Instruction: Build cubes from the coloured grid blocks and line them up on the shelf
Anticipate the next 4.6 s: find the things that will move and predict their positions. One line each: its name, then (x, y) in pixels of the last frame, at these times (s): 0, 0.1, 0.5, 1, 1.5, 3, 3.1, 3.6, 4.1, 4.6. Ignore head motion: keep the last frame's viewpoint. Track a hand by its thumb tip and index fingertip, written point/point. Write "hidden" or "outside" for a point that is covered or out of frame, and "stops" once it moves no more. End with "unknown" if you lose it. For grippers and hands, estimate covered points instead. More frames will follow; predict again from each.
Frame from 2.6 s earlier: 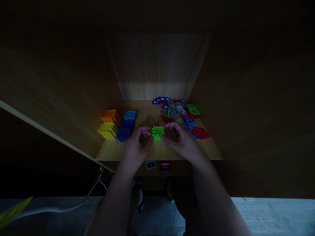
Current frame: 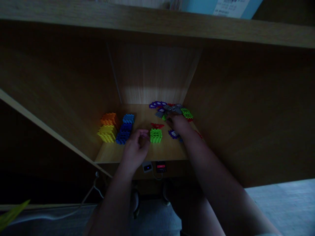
green grid tile: (165, 118) (163, 118) (162, 119) (163, 120) (163, 120) (153, 133) (151, 134) (148, 139) (147, 140) (156, 132)
green grid tile: hidden hidden hidden hidden hidden (150, 130) (149, 130) (143, 134) (142, 133) (138, 136)
left hand: (147, 139)/(148, 133) (147, 139)/(149, 133) (147, 139)/(149, 133) (147, 139)/(149, 133) (148, 139)/(150, 134) (147, 132)/(145, 127) (145, 132)/(143, 127) (143, 131)/(138, 128) (142, 131)/(137, 128) (131, 131)/(134, 129)
right hand: (167, 121)/(165, 120) (165, 122)/(164, 120) (163, 123)/(164, 121) (162, 123)/(165, 122) (161, 123)/(165, 124) (151, 144)/(153, 132) (153, 145)/(153, 134) (150, 150)/(152, 146) (153, 149)/(151, 149) (160, 138)/(163, 131)

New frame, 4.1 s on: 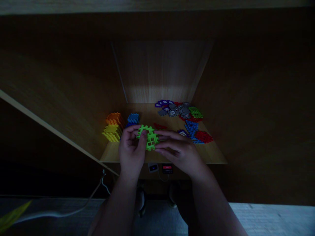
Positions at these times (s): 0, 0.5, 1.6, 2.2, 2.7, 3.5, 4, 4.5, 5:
green grid tile: (151, 141) (161, 133) (161, 133) (161, 133) hidden hidden hidden hidden hidden
green grid tile: (145, 134) (142, 137) (148, 142) (147, 140) (151, 139) (150, 138) (160, 131) stops
left hand: (146, 131)/(141, 128) (135, 131)/(138, 129) (143, 135)/(148, 135) (145, 135)/(146, 131) (153, 138)/(150, 131) (149, 135)/(141, 141) (145, 133)/(142, 134) (152, 138)/(149, 135) (153, 139)/(152, 135)
right hand: (157, 151)/(154, 151) (165, 139)/(168, 131) (164, 139)/(167, 130) (165, 139)/(167, 129) (160, 144)/(158, 139) (153, 150)/(152, 138) (163, 140)/(166, 131) (165, 138)/(168, 128) (165, 138)/(168, 128)

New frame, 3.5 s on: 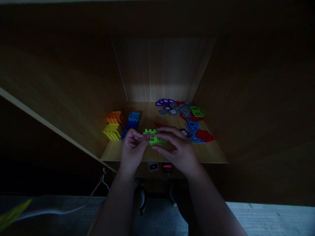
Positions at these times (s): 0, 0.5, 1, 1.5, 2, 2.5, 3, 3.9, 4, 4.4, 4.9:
green grid tile: (151, 137) (161, 130) (161, 132) (161, 132) (162, 131) (162, 132) (162, 132) hidden hidden hidden hidden
green grid tile: (197, 111) (197, 111) (197, 111) (197, 111) (197, 111) (197, 111) (195, 110) (153, 131) (150, 132) (152, 136) (160, 130)
left hand: (150, 134)/(141, 140) (146, 132)/(142, 132) (153, 137)/(150, 134) (154, 138)/(152, 134) (154, 137)/(152, 134) (151, 135)/(150, 133) (151, 135)/(151, 133) (151, 138)/(154, 135) (149, 135)/(153, 136) (151, 134)/(153, 129) (150, 133)/(147, 126)
right hand: (154, 149)/(153, 137) (164, 139)/(167, 130) (165, 137)/(169, 127) (165, 137)/(168, 127) (166, 137)/(168, 127) (188, 120)/(190, 118) (189, 117)/(192, 119) (156, 146)/(148, 143) (152, 150)/(143, 146) (158, 147)/(157, 141) (164, 139)/(169, 133)

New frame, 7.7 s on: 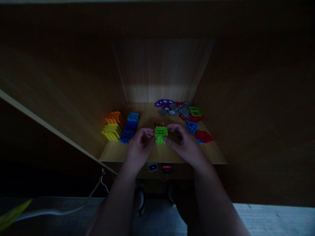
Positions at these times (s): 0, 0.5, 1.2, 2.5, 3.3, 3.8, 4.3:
green grid tile: (195, 111) (195, 111) (190, 110) (154, 131) (156, 134) (158, 129) (158, 127)
green grid tile: hidden hidden hidden (148, 132) (148, 136) (152, 139) (152, 140)
left hand: (154, 137)/(153, 132) (151, 138)/(151, 131) (151, 137)/(151, 131) (150, 134)/(153, 131) (153, 134)/(147, 128) (155, 134)/(151, 127) (154, 134)/(151, 129)
right hand: (165, 138)/(167, 128) (187, 121)/(187, 118) (194, 112)/(194, 114) (155, 147)/(150, 143) (157, 147)/(162, 137) (161, 140)/(171, 131) (161, 139)/(173, 128)

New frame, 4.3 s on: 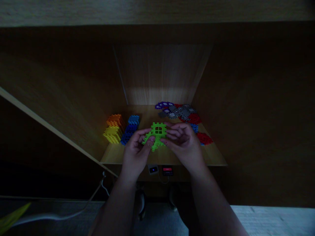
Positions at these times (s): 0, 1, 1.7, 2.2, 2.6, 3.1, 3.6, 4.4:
green grid tile: (153, 142) (153, 147) (154, 146) (154, 146) (154, 142) (153, 140) (163, 131) (162, 132)
right hand: (161, 141)/(173, 130) (164, 138)/(171, 129) (165, 139)/(170, 129) (165, 139)/(170, 128) (160, 147)/(163, 138) (155, 151)/(158, 142) (166, 137)/(171, 128) (165, 137)/(169, 128)

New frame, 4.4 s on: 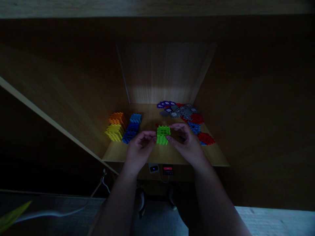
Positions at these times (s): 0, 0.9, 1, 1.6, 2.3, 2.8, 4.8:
stack of green grid blocks: (163, 137) (163, 137) (163, 137) (161, 136) (160, 137) (141, 148) (108, 148)
green grid tile: (163, 131) (163, 131) (163, 131) (164, 131) (164, 132) (146, 142) (108, 143)
red triangular grid piece: (158, 125) (158, 124) (164, 123) (181, 126) stops
left hand: (157, 138)/(156, 135) (155, 144)/(149, 165) (156, 147)/(148, 167) (166, 167)/(148, 179) (175, 183)/(158, 193) outside unknown
right hand: (168, 136)/(172, 127) (172, 132)/(165, 125) (174, 134)/(167, 125) (165, 148)/(168, 122) (164, 147)/(166, 124) (146, 158)/(152, 130) (120, 162)/(126, 136)

